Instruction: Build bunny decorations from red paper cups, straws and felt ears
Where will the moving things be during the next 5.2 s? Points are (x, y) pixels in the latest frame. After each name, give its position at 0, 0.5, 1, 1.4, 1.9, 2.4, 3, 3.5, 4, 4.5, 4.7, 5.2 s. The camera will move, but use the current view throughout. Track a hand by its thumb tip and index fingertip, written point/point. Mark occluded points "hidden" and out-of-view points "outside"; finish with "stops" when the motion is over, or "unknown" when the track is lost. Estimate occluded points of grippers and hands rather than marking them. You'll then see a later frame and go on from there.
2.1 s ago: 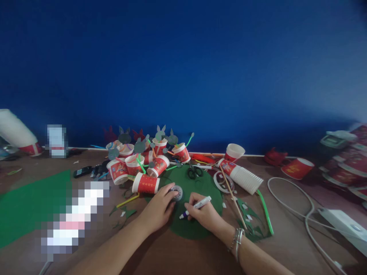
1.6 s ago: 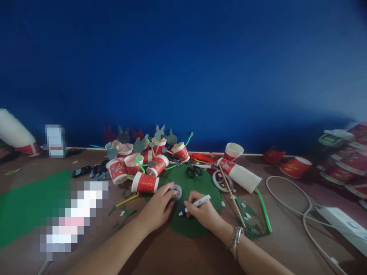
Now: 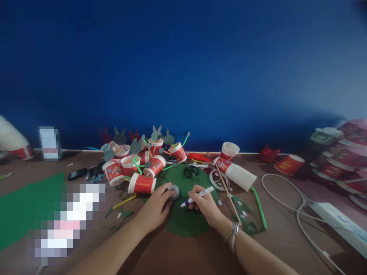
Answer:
white marker with purple tip: (197, 196) (197, 197) (199, 190) (204, 190) (201, 209) (202, 213) (206, 203) (201, 213) stops
left hand: (168, 201)/(177, 193) (174, 210)/(176, 192) (174, 202)/(179, 188) (179, 193)/(185, 186) (182, 200)/(184, 187) (178, 197)/(184, 188) (179, 197)/(184, 188) (176, 190)/(184, 188) stops
right hand: (188, 192)/(195, 199) (189, 192)/(194, 198) (192, 183)/(189, 187) (194, 188)/(195, 194) (188, 206)/(196, 211) (192, 209)/(200, 213) (196, 196)/(203, 205) (190, 209)/(197, 215) stops

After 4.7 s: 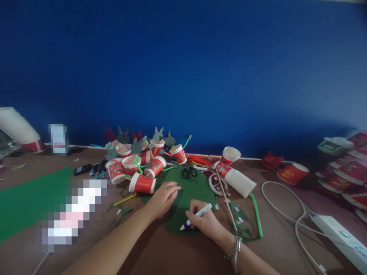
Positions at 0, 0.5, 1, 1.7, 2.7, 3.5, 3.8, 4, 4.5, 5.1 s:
white marker with purple tip: (196, 217) (196, 217) (194, 217) (190, 217) (187, 215) (191, 215) (192, 216) (193, 215) stops
right hand: (186, 213)/(193, 218) (185, 214)/(192, 218) (184, 214)/(191, 218) (179, 214)/(186, 218) (175, 214)/(183, 217) (181, 213)/(188, 216) (183, 213)/(189, 217) (184, 212)/(190, 217) (187, 214)/(193, 216) (187, 213)/(193, 216)

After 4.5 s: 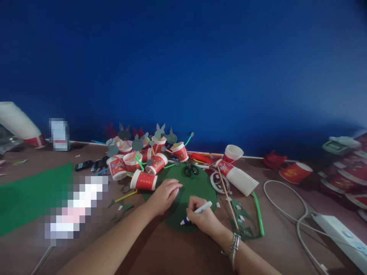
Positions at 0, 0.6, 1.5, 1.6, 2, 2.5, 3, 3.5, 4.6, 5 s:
right hand: (188, 211)/(194, 214) (188, 210)/(194, 214) (183, 212)/(189, 215) (182, 212)/(188, 215) (180, 211)/(187, 214) (180, 212)/(187, 214) (183, 211)/(190, 214) (186, 212)/(192, 214) (186, 212)/(191, 216) (183, 209)/(190, 213)

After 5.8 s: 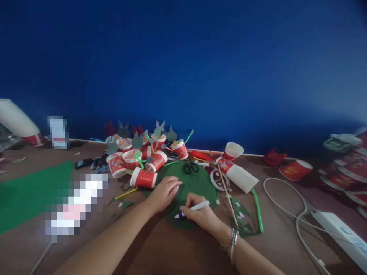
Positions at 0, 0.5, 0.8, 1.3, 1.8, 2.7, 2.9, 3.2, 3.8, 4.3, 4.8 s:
white marker with purple tip: (192, 209) (193, 210) (195, 210) (192, 210) (194, 208) (200, 199) (204, 200) (202, 210) (202, 215) (201, 215) (201, 212)
right hand: (182, 208)/(188, 211) (183, 210)/(190, 213) (186, 207)/(193, 211) (182, 209)/(188, 212) (184, 206)/(191, 210) (192, 192)/(193, 200) (191, 196)/(197, 203) (189, 208)/(197, 213) (189, 213)/(196, 219) (188, 213)/(195, 219) (188, 209)/(195, 216)

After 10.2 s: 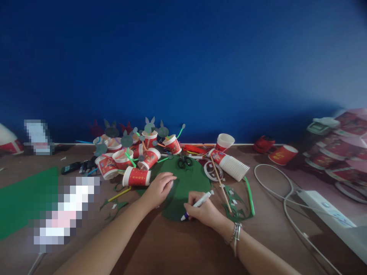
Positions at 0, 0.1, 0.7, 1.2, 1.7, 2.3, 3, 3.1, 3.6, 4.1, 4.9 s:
white marker with purple tip: (197, 205) (197, 202) (197, 206) (197, 205) (196, 204) (197, 206) (197, 204) (200, 199) (204, 195) (192, 188) (189, 191)
left hand: (171, 181)/(177, 179) (171, 182)/(177, 179) (171, 181)/(177, 179) (171, 182)/(177, 179) (171, 182)/(177, 179) (171, 181)/(178, 179) (170, 181)/(177, 176) (167, 177)/(173, 170) (165, 176)/(170, 171) (168, 182)/(170, 169) (163, 177)/(170, 170)
right hand: (184, 205)/(191, 209) (185, 201)/(192, 206) (185, 206)/(192, 209) (185, 205)/(192, 210) (186, 204)/(192, 209) (184, 206)/(191, 210) (184, 203)/(192, 207) (187, 195)/(196, 202) (190, 190)/(191, 196) (179, 184)/(182, 190) (177, 189)/(182, 194)

